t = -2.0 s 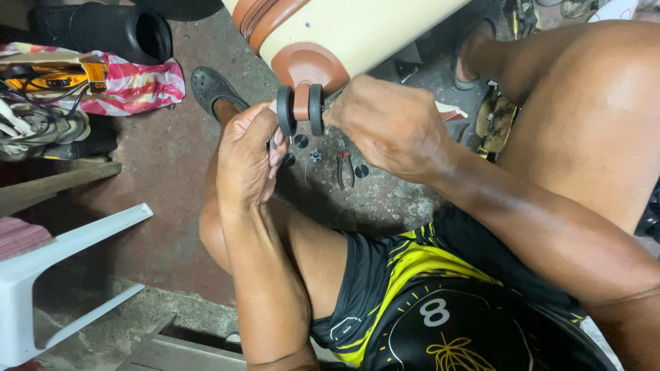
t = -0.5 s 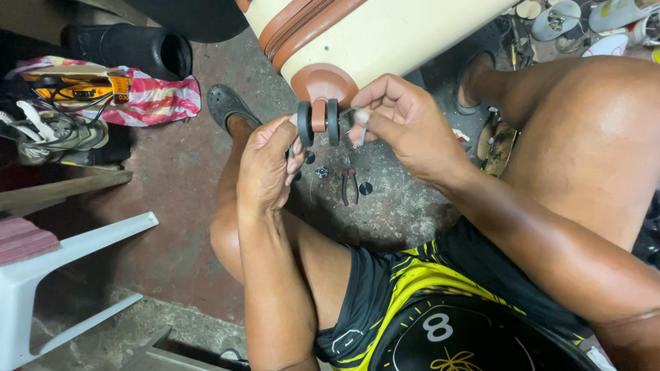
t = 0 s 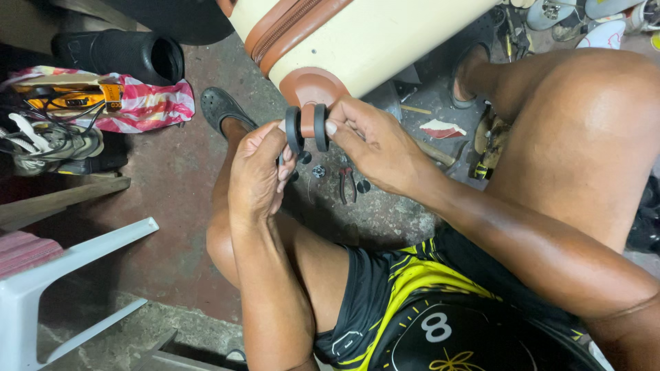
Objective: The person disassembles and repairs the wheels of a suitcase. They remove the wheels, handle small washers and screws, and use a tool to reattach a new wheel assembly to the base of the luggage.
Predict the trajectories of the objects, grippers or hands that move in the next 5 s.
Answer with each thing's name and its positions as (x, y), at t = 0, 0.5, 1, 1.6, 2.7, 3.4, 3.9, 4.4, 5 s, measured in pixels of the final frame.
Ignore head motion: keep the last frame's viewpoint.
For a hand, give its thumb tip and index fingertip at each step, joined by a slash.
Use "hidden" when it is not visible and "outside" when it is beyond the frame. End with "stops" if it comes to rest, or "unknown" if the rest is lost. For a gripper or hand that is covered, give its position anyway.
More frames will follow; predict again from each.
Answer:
black twin-wheel suitcase caster: (307, 127) (303, 126) (308, 126) (317, 107) (313, 99) (314, 102) (311, 103) (310, 106) (296, 108)
silver hex key: (280, 158) (279, 158) (283, 158) (299, 158) (294, 139) (310, 137) (306, 141) (295, 147) (284, 148)
silver hex key: (349, 125) (352, 122) (356, 120) hidden (358, 110) (360, 116) (355, 115) hidden hidden
left hand: (285, 124)/(293, 142) (281, 123)/(291, 139) (285, 120)/(294, 147) (280, 136)/(302, 141) (284, 138)/(291, 135) (294, 123)/(308, 133) (287, 123)/(304, 134) (285, 125)/(293, 135) (271, 122)/(282, 134)
right hand: (332, 129)/(337, 135) (329, 138)/(328, 124) (361, 123)/(344, 121) (331, 124)/(328, 103) (327, 117)/(331, 98) (330, 121)/(335, 106) (326, 123)/(328, 101) (342, 105)/(327, 95) (361, 94)/(347, 85)

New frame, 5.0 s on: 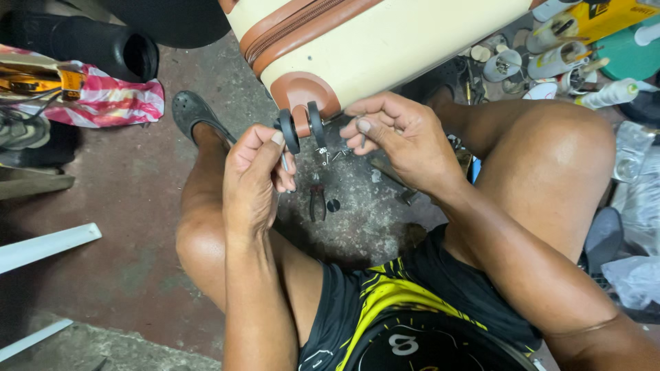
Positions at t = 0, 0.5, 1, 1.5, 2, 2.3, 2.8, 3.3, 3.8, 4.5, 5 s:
black twin-wheel suitcase caster: (302, 126) (305, 129) (306, 132) (303, 131) (301, 134) (304, 131) (304, 138) (303, 136) (305, 141) (307, 138) (300, 137)
silver hex key: hidden (343, 148) (344, 153) (330, 134) (332, 118) (331, 139) (334, 150) (333, 147) (331, 143) (339, 128) (323, 166)
right hand: (363, 123)/(351, 114) (338, 133)/(335, 134) (337, 136)/(333, 138) (333, 138)/(332, 126) (337, 136)/(340, 116) (333, 134)/(337, 125) (344, 152)/(325, 142) (327, 143)/(326, 135) (336, 140)/(331, 138) (337, 141)/(337, 135) (337, 164)/(323, 154)

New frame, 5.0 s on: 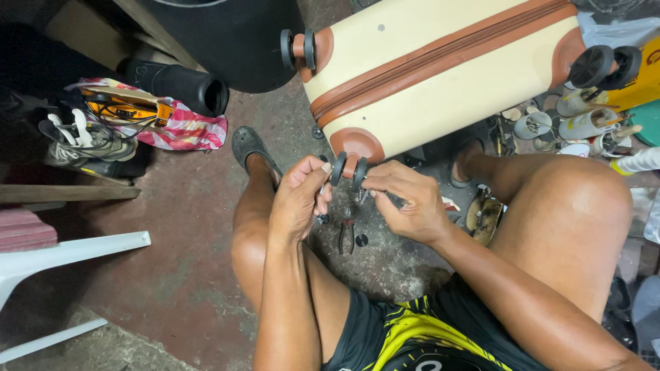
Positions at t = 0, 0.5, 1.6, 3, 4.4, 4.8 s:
silver hex key: (365, 195) hidden (378, 199) (390, 187) (387, 189) (387, 194)
left hand: (324, 166)/(326, 178) (325, 168)/(328, 179) (325, 170)/(327, 182) (319, 170)/(326, 178) (358, 192)/(331, 160) (353, 193)/(331, 164)
right hand: (377, 195)/(367, 185) (375, 181)/(373, 170) (365, 178)/(368, 185) (367, 188)/(372, 178) (362, 188)/(367, 174) (362, 188)/(366, 176)

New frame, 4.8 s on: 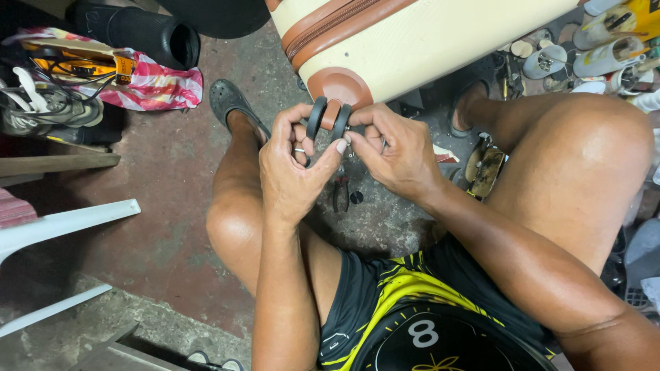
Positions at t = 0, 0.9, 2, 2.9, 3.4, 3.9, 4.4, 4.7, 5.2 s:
silver hex key: (383, 142) (378, 145) (376, 138) hidden hidden (376, 167) (375, 150) (374, 140) (374, 171)
left hand: (343, 144)/(313, 111) (335, 146)/(311, 112) (318, 143)/(308, 118) (318, 134)/(311, 120) stops
right hand: (353, 137)/(356, 122) (349, 136)/(353, 125) (349, 137)/(355, 128) (355, 132)/(359, 132) (350, 127)/(348, 135) (356, 124)/(349, 145) (348, 138)/(352, 133) (348, 140)/(354, 131) (351, 128)/(348, 150)

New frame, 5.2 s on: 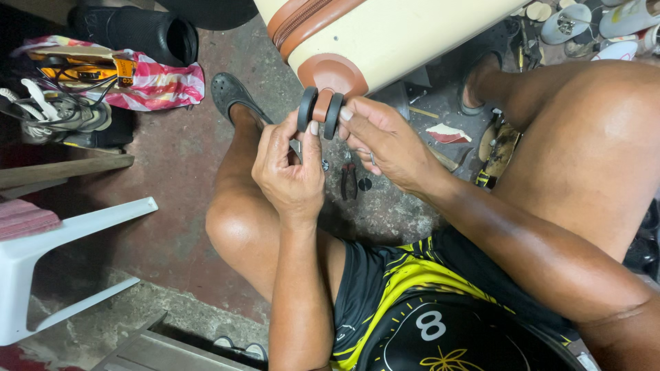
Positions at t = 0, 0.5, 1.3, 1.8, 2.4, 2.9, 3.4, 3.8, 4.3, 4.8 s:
silver hex key: (295, 150) (289, 156) (289, 155) (294, 156) (299, 172) (327, 193) hidden hidden hidden hidden
silver hex key: (372, 158) hidden hidden (370, 151) (375, 149) (383, 164) (388, 178) (383, 155) (377, 125) (382, 118)
small metal washer: hidden hidden hidden (336, 116) (341, 116) (350, 165) (337, 160) (293, 148) (304, 131) hidden
small metal axle screw: hidden hidden (339, 117) (340, 116) (346, 116) (355, 165) (362, 159) hidden hidden hidden
left hand: (313, 124)/(301, 108) (309, 127)/(299, 112) (311, 129)/(300, 112) (314, 134)/(300, 112) (289, 149)/(299, 134) (351, 171)/(347, 161) (333, 165)/(333, 158) (292, 154)/(289, 146) (302, 135)/(299, 129) (301, 138)/(306, 138)
right hand: (345, 114)/(344, 137) (340, 123)/(343, 131) (346, 117)/(344, 126) (345, 119)/(339, 124) (349, 114)/(349, 126) (356, 168)/(359, 171) (369, 159)/(363, 171) (362, 130)/(361, 126) (342, 128)/(348, 114) (352, 112)/(338, 84)

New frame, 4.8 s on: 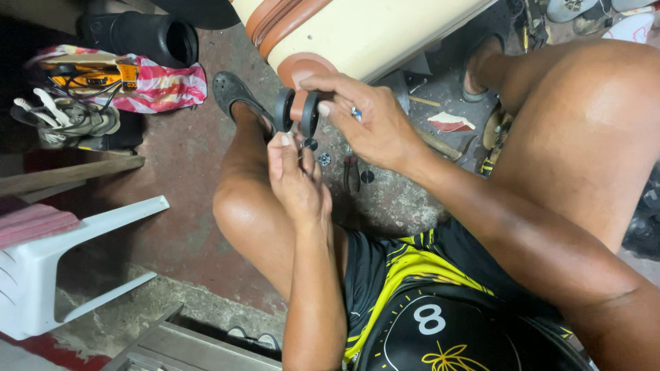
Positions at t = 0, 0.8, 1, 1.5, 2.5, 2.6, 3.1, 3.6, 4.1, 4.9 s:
silver hex key: (357, 113) (342, 111) (346, 105) hidden hidden hidden hidden hidden hidden hidden
left hand: (284, 138)/(290, 137) (295, 125)/(315, 118) (296, 120)/(310, 111) (302, 121)/(316, 109) (287, 120)/(301, 110) (289, 120)/(304, 111) (293, 119)/(295, 102) (292, 120)/(294, 113) (295, 120)/(296, 112) (301, 120)/(298, 112)
right hand: (326, 110)/(310, 83) (313, 102)/(307, 101) (317, 98)/(309, 93) (320, 99)/(312, 97) (307, 105)/(296, 97) (309, 102)/(299, 98) (305, 95)/(286, 93) (300, 101)/(285, 101) (285, 143)/(284, 92) (280, 142)/(288, 112)

